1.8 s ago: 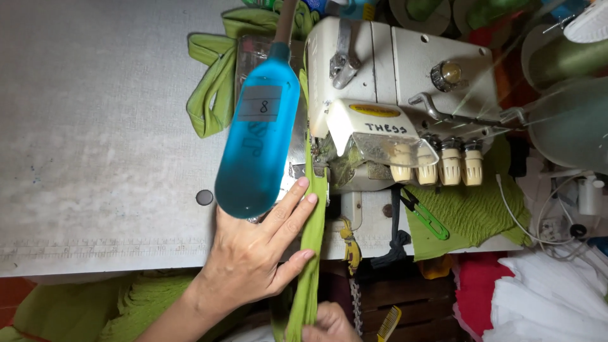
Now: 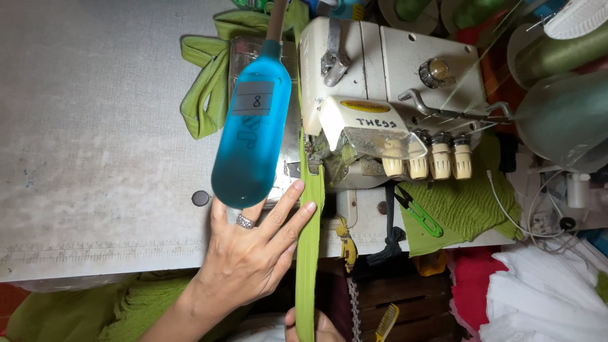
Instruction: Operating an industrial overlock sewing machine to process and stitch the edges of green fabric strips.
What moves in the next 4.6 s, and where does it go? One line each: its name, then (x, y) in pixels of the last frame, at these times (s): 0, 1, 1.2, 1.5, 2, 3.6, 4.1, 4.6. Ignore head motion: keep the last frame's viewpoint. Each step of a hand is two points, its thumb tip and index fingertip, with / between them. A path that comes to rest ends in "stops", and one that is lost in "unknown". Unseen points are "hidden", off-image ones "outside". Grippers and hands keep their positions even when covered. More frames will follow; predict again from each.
green fabric strip: (310, 214) (308, 182) (308, 175) (307, 173) (296, 87) (268, 38) stops
green fabric strip: hidden hidden hidden hidden hidden (212, 340) (235, 337) (247, 317)
left hand: (294, 240)/(312, 202) (296, 249)/(323, 208) (292, 242)/(324, 207) (287, 237)/(318, 202) (312, 216)/(332, 173) unknown

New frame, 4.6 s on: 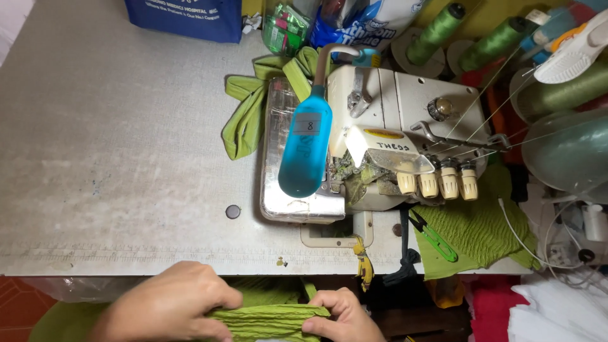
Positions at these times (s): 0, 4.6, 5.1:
green fabric strip: (266, 321) (328, 242) (328, 236)
left hand: (237, 341)/(216, 313) (334, 251)/(331, 208) (333, 248)/(329, 207)

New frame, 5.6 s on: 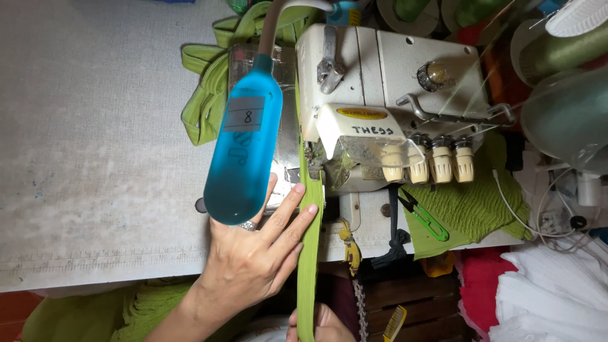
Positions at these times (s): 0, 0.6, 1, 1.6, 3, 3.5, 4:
green fabric strip: (311, 214) (313, 193) (311, 182) (297, 99) (284, 42) hidden hidden
green fabric strip: hidden hidden hidden hidden (199, 339) (206, 288) (298, 235)
left hand: (298, 242)/(313, 207) (265, 221)/(312, 201) (293, 223)/(315, 204) (297, 223)/(316, 196) unknown

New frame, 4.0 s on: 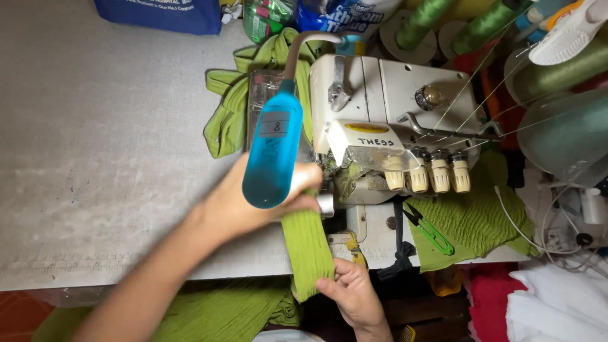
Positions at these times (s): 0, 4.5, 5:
green fabric strip: (306, 242) (321, 228) (324, 211)
left hand: (322, 209)/(299, 192) (306, 241)/(326, 206) (305, 246)/(329, 211)

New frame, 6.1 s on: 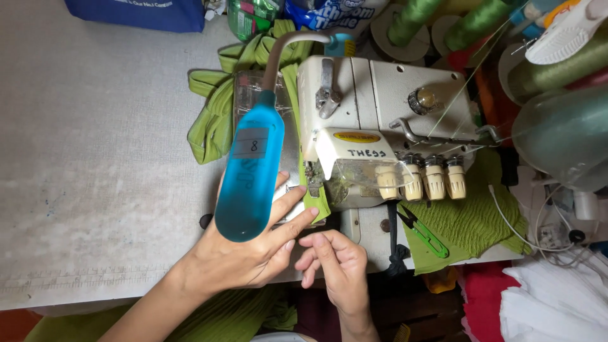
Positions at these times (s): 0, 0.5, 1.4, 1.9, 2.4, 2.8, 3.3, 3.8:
green fabric strip: (296, 123) (297, 97) (278, 70) hidden hidden hidden hidden hidden
green fabric strip: hidden hidden (186, 339) outside (175, 331) (242, 341) (306, 265) (299, 248)
left hand: (292, 244)/(315, 212) (325, 247)/(331, 213) (196, 338)/(180, 337) outside unknown
right hand: (318, 238)/(303, 243) (317, 263)/(311, 290) outside/(163, 333) outside (292, 323)/(300, 322) outside/(270, 283) (313, 273)/(313, 244) (303, 318)/(295, 313)

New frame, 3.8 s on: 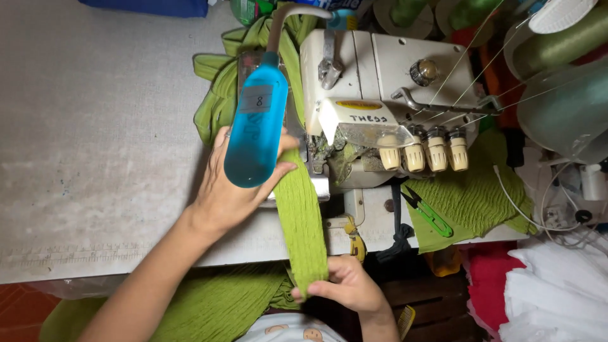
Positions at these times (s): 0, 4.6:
green fabric strip: (301, 223) (316, 225)
left hand: (293, 166)/(289, 145) (288, 227)/(317, 188)
right hand: (305, 292)/(298, 288) (313, 330)/(305, 310)

